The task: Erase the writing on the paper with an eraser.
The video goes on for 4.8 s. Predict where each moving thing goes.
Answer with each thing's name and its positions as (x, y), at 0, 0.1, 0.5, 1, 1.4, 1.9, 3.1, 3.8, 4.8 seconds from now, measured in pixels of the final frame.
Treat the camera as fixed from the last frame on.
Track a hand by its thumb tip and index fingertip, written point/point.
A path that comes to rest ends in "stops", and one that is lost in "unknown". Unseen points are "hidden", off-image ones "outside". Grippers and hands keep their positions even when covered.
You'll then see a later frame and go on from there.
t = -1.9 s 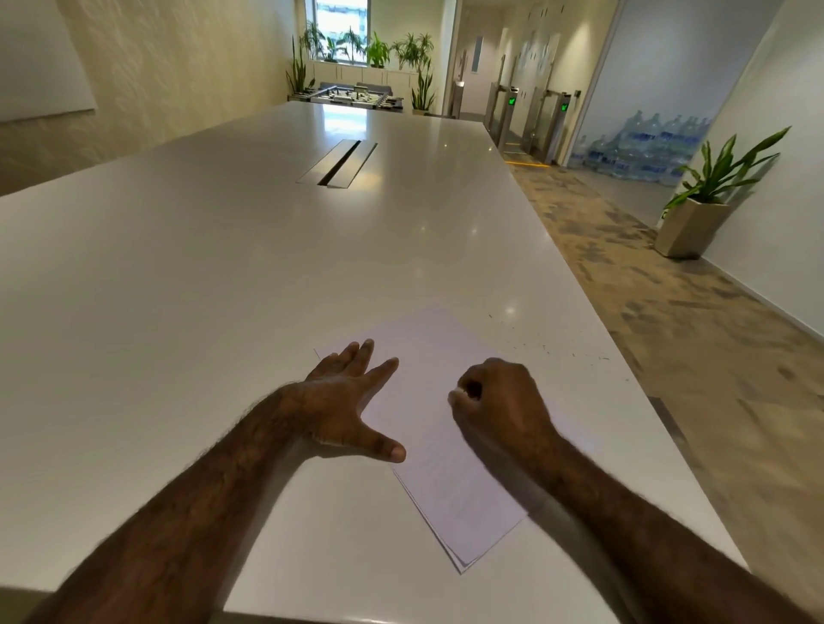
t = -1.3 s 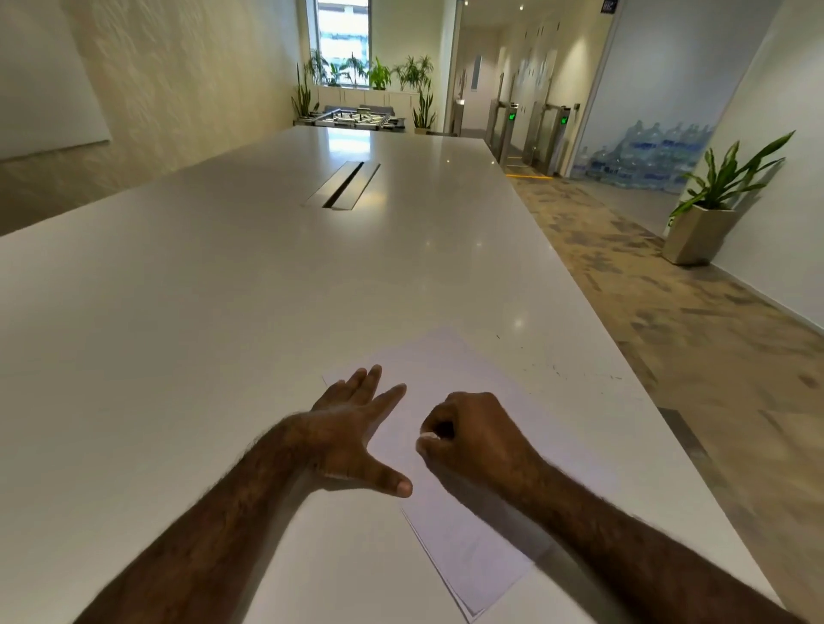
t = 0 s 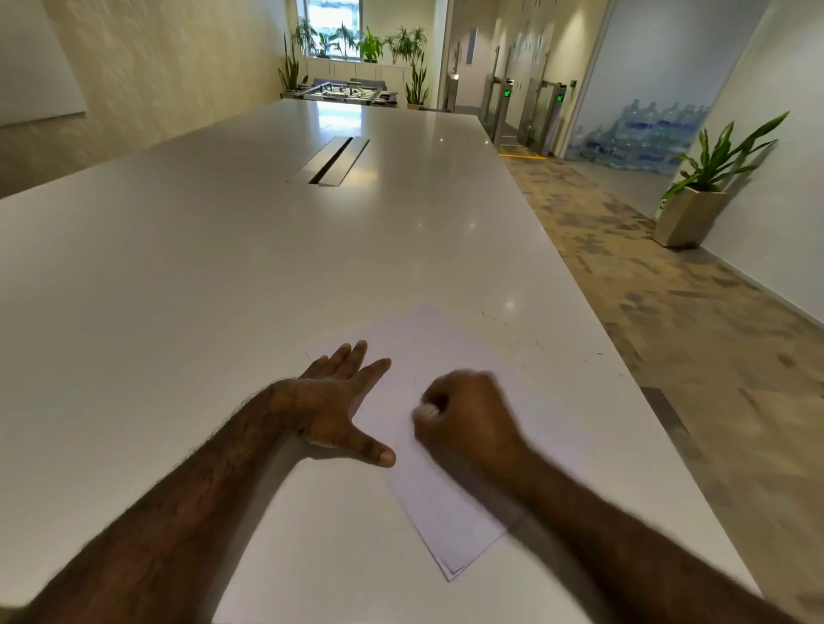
small white eraser: (427, 410) (423, 420) (502, 368) (449, 417) (430, 429) (495, 382) (502, 315) (505, 354) (539, 352)
left hand: (391, 462)/(387, 355) (393, 461)/(388, 354) (392, 461)/(387, 354) (395, 466)/(387, 357) (394, 464)/(388, 355) (396, 469)/(389, 358) (395, 464)/(389, 353) (393, 465)/(395, 357) (454, 379)/(468, 353)
right hand: (426, 409)/(428, 420) (425, 422)/(423, 431) (498, 370)/(503, 382) (447, 417)/(457, 428) (430, 427)/(433, 440) (493, 383)/(505, 404) (493, 330)/(488, 325) (505, 347)/(504, 352) (516, 362)/(525, 365)

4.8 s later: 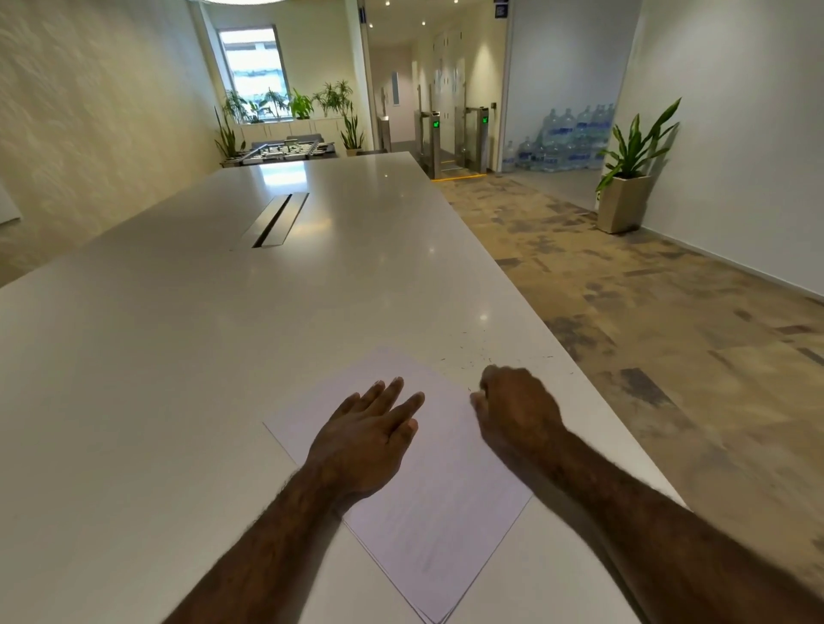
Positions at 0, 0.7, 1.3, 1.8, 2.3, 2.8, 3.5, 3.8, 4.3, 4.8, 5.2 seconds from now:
small white eraser: (488, 372) (453, 408) (437, 406) (438, 397) (480, 362) (449, 421) (459, 425) (446, 427) (432, 450) (411, 491) (470, 420)
right hand: (468, 386)/(478, 387) (441, 398)/(451, 400) (426, 397)/(437, 406) (433, 391)/(443, 402) (471, 360)/(483, 365) (434, 416)/(448, 422) (441, 420)/(456, 429) (430, 422)/(442, 437) (422, 449)/(438, 465) (397, 482)/(416, 496) (453, 420)/(468, 434)

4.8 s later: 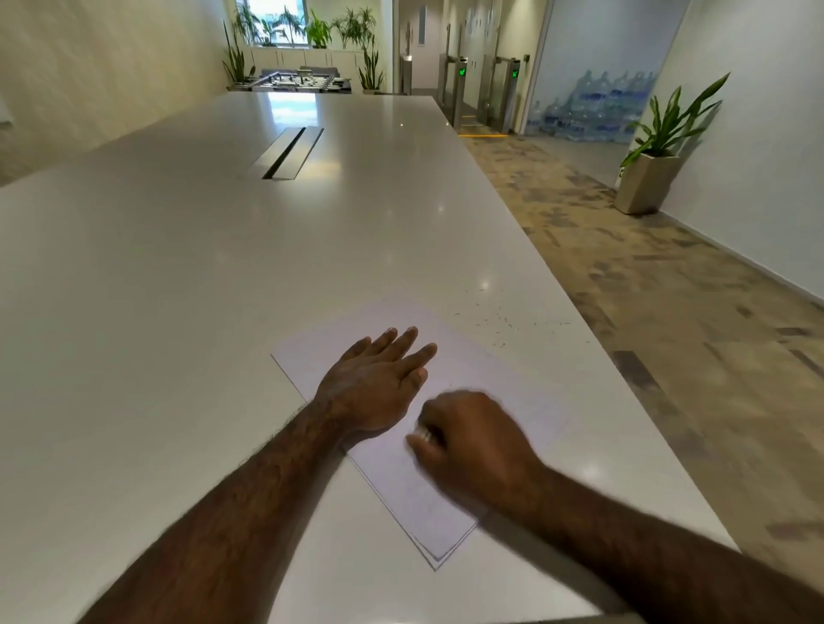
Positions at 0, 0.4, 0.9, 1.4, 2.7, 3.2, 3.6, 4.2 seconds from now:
small white eraser: (421, 434) (484, 372) (470, 381) (407, 460) (430, 449) (504, 376) (428, 458) (404, 408)
left hand: (421, 365)/(434, 336) (422, 362)/(434, 334) (422, 359)/(435, 331) (422, 362)/(433, 333) (422, 363)/(435, 334) (421, 362)/(436, 335) (421, 364)/(434, 335) (404, 326)/(397, 296)
right hand: (408, 423)/(425, 438) (468, 370)/(481, 386) (458, 377)/(470, 395) (390, 450)/(408, 460) (421, 438)/(439, 451) (488, 370)/(502, 388) (419, 447)/(440, 464) (404, 409)/(398, 420)

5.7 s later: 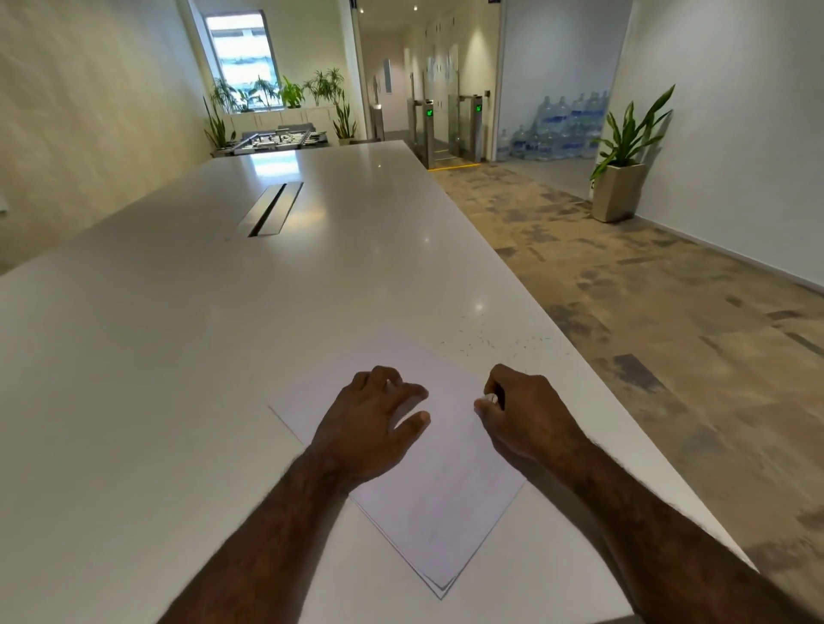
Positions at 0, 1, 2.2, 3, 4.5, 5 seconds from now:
small white eraser: (489, 399) (444, 441) (439, 475) (423, 517) (467, 502) (473, 506)
left hand: (424, 411)/(424, 389) (426, 414)/(433, 380) (418, 455)/(402, 411) (422, 558)/(403, 420) stops
right hand: (475, 395)/(490, 397) (444, 439)/(455, 446) (429, 471)/(447, 476) (413, 526)/(427, 516) (450, 517)/(469, 515) (457, 517)/(475, 515)

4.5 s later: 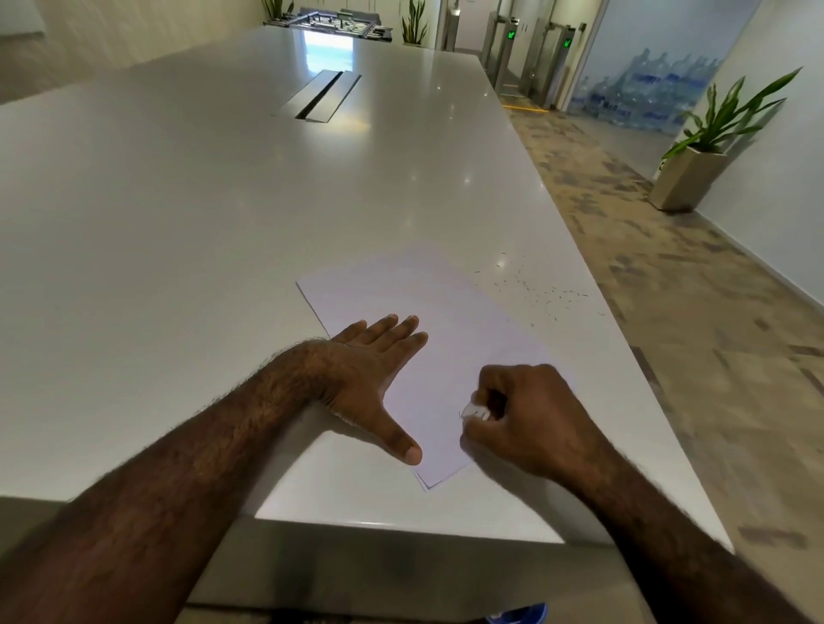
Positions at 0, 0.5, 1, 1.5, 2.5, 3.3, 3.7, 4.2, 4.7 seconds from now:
small white eraser: (475, 413) (480, 419) (523, 396) (486, 427) (484, 453) (537, 379) (565, 371) (478, 433) (574, 359)
left hand: (418, 453)/(426, 329) (418, 452)/(425, 329) (421, 455)/(428, 330) (452, 472)/(444, 342) (457, 475)/(446, 345) stops
right hand: (455, 422)/(475, 424) (462, 424)/(479, 426) (519, 389)/(538, 405) (473, 424)/(489, 434) (478, 447)/(498, 456) (532, 375)/(548, 385) (563, 370)/(576, 379) (470, 435)/(486, 441) (575, 357)/(587, 368)

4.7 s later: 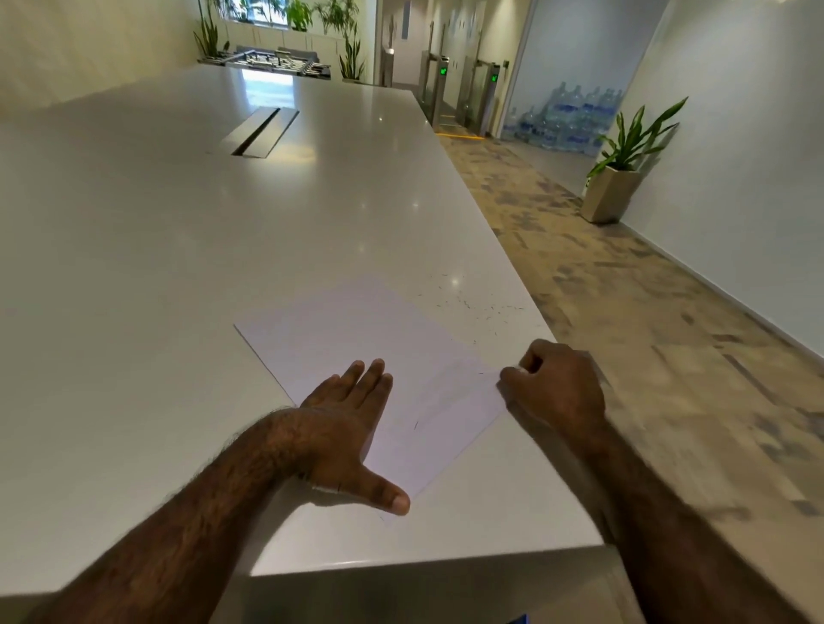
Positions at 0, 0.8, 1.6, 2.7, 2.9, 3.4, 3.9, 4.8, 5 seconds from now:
small white eraser: (512, 372) (401, 460) (464, 387) (467, 391) (464, 377) (431, 400) (451, 371) (419, 437) (502, 359)
right hand: (513, 370)/(525, 380) (396, 461)/(413, 464) (464, 387)/(480, 394) (457, 392)/(473, 401) (463, 379)/(474, 387) (428, 401)/(443, 406) (443, 374)/(453, 384) (416, 434)/(433, 440) (502, 358)/(511, 369)

